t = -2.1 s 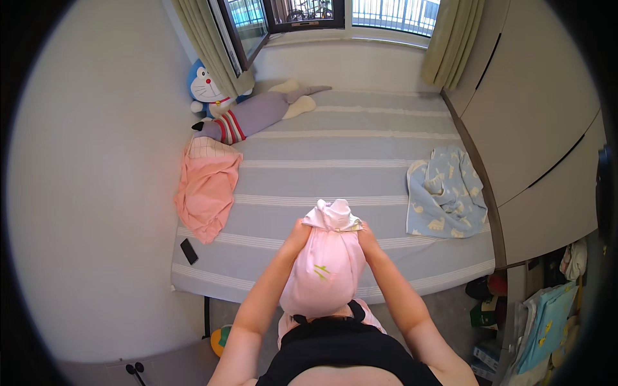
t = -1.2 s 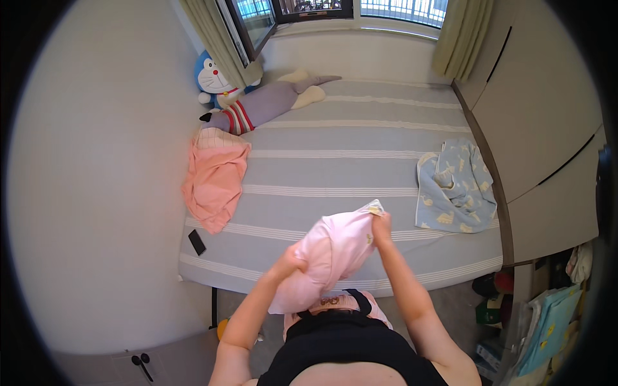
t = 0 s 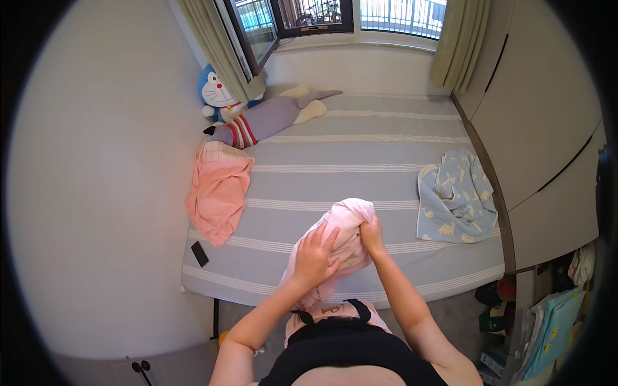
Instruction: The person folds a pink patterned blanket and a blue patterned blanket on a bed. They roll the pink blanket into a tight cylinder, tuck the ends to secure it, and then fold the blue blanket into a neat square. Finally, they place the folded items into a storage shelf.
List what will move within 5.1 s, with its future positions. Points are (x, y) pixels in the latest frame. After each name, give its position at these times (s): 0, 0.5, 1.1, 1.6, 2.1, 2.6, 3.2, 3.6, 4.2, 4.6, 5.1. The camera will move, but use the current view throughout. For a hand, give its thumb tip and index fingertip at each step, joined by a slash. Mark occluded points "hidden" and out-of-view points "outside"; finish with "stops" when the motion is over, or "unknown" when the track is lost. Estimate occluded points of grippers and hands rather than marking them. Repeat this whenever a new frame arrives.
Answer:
pink patterned blanket: (338, 245) (326, 264) (332, 249) (331, 258) (315, 237) (316, 235) (334, 234) (321, 237) (318, 254) (327, 246) (327, 249)
left hand: (330, 251)/(331, 225) (302, 265)/(311, 258) (319, 246)/(316, 223) (299, 255)/(309, 249) (299, 232)/(312, 220) (298, 214)/(292, 203) (321, 246)/(312, 235) (298, 239)/(305, 228) (292, 248)/(300, 230) (313, 238)/(297, 223) (315, 251)/(309, 235)
right hand: (362, 221)/(359, 209) (364, 230)/(365, 227) (352, 229)/(347, 232) (369, 227)/(371, 229) (340, 245)/(337, 239) (327, 250)/(328, 239) (335, 226)/(336, 220) (341, 264)/(341, 253) (327, 271)/(327, 248) (329, 246)/(331, 240) (326, 250)/(327, 242)

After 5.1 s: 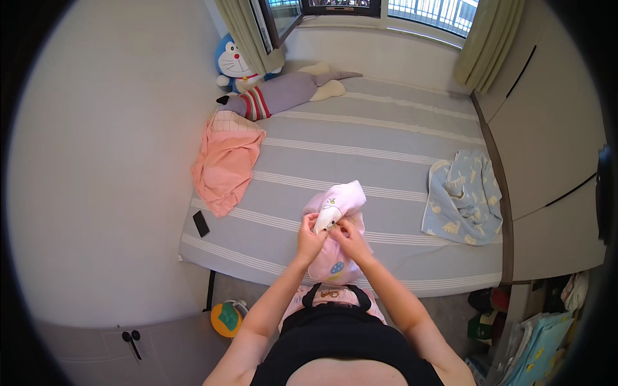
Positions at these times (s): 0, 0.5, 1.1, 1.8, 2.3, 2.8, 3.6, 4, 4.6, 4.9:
left hand: (322, 230)/(317, 213) (309, 234)/(320, 222) (324, 231)/(316, 215) (309, 231)/(309, 220) (315, 225)/(300, 208) (313, 216)/(322, 214) (308, 230)/(301, 204) (316, 225)/(323, 205) (324, 214)/(318, 201) (327, 226)/(323, 203)
right hand: (333, 230)/(335, 223) (350, 233)/(352, 229) (340, 224)/(347, 214) (340, 223)/(340, 208) (337, 209)/(337, 215) (345, 207)/(342, 206) (360, 210)/(349, 213) (352, 218)/(342, 221) (349, 211)/(344, 207) (350, 199)/(341, 207)

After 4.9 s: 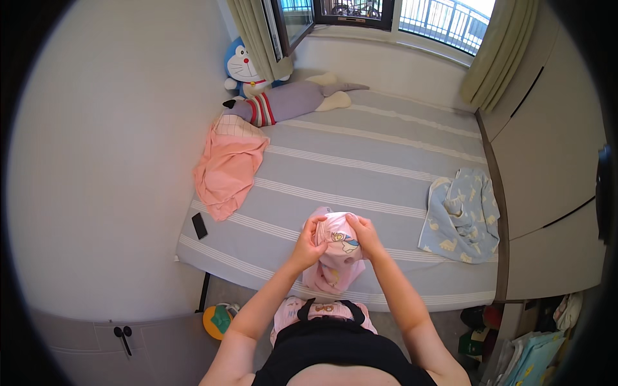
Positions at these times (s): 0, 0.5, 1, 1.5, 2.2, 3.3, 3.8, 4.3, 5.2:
pink patterned blanket: (335, 250) (331, 247) (310, 229) (288, 223) (306, 236) (309, 244) (314, 235) (312, 231) (332, 233)
left hand: (326, 241)/(324, 217) (329, 241)/(326, 213) (283, 208)/(283, 199) (260, 168)/(254, 163) (315, 243)/(320, 240) (288, 221)/(287, 219) (295, 225)/(297, 218) (328, 235)/(327, 230) (341, 238)/(341, 237)
right hand: (350, 215)/(342, 222) (347, 213)/(339, 218) (342, 230)/(349, 219) (329, 215)/(320, 215) (330, 239)/(328, 237) (366, 219)/(367, 213) (392, 232)/(394, 225) (371, 245)/(377, 230) (357, 244)/(359, 238)

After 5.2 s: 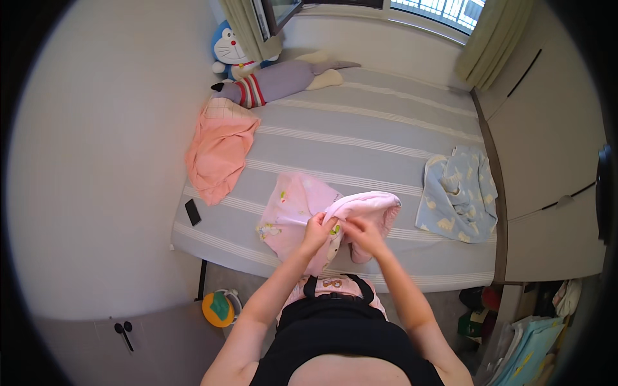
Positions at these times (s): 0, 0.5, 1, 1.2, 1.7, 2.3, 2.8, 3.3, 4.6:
pink patterned blanket: (323, 212) (324, 224) (314, 222) (312, 224) (305, 227) (303, 227) (305, 228) (301, 228) (292, 224)
left hand: (333, 217)/(333, 216) (305, 204)/(311, 205) (318, 226)/(319, 226) (312, 226)/(318, 232) (298, 218)/(298, 210) (302, 229)/(313, 232) (295, 222)/(303, 217) (295, 230)/(305, 220) (292, 242)/(300, 226)
right hand: (350, 223)/(352, 216) (345, 235)/(343, 223) (326, 241)/(329, 230) (330, 244)/(334, 233) (323, 252)/(329, 234) (314, 253)/(316, 237) (318, 253)/(319, 243) (315, 243)/(314, 234) (309, 232)/(308, 222)

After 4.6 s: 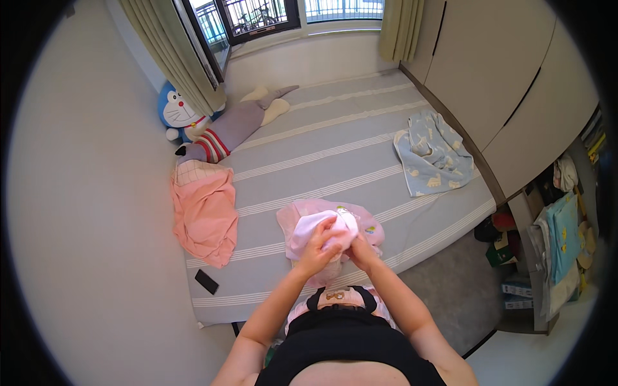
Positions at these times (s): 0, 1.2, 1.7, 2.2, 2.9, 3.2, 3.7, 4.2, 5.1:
left hand: (339, 244)/(339, 227) (323, 237)/(315, 228) (335, 238)/(338, 233) (334, 240)/(336, 237) (338, 244)/(337, 245) (335, 245)/(331, 245) (338, 239)/(339, 234) (339, 243)/(334, 233) (344, 233)/(343, 225)
right hand: (344, 232)/(337, 225) (341, 237)/(340, 240) (340, 243)/(339, 240) (341, 245)/(343, 233) (347, 252)/(348, 233) (355, 256)/(349, 241) (356, 248)/(350, 238) (352, 241)/(353, 233) (365, 216)/(363, 215)

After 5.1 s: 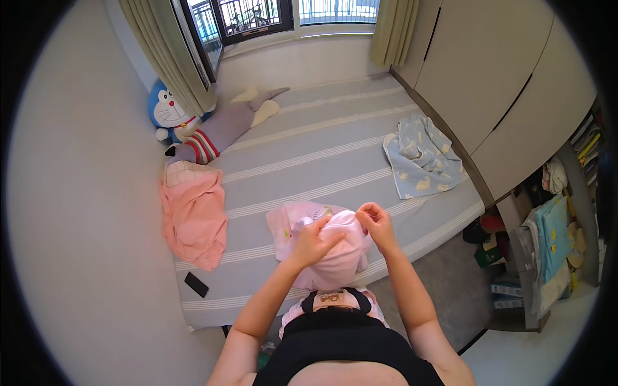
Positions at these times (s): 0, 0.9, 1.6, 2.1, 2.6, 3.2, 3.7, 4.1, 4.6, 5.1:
pink patterned blanket: (323, 241) (318, 238) (317, 237) (302, 251) (303, 229) (301, 233) (303, 242) (295, 246) stops
left hand: (338, 236)/(336, 227) (326, 241)/(321, 232) (282, 261)/(278, 251) (244, 288)/(252, 263) (206, 242)/(206, 239) (189, 249)/(189, 249) (276, 266)/(272, 255) (325, 263)/(324, 255) (326, 253)/(322, 246) (331, 247)/(334, 248)
right hand: (358, 218)/(356, 218) (342, 241)/(343, 236) (293, 279)/(287, 269) (335, 255)/(337, 245) (405, 202)/(406, 194) (406, 217)/(405, 213) (349, 243)/(343, 239) (345, 244)/(349, 236) (336, 254)/(336, 251) (338, 251)/(336, 252)

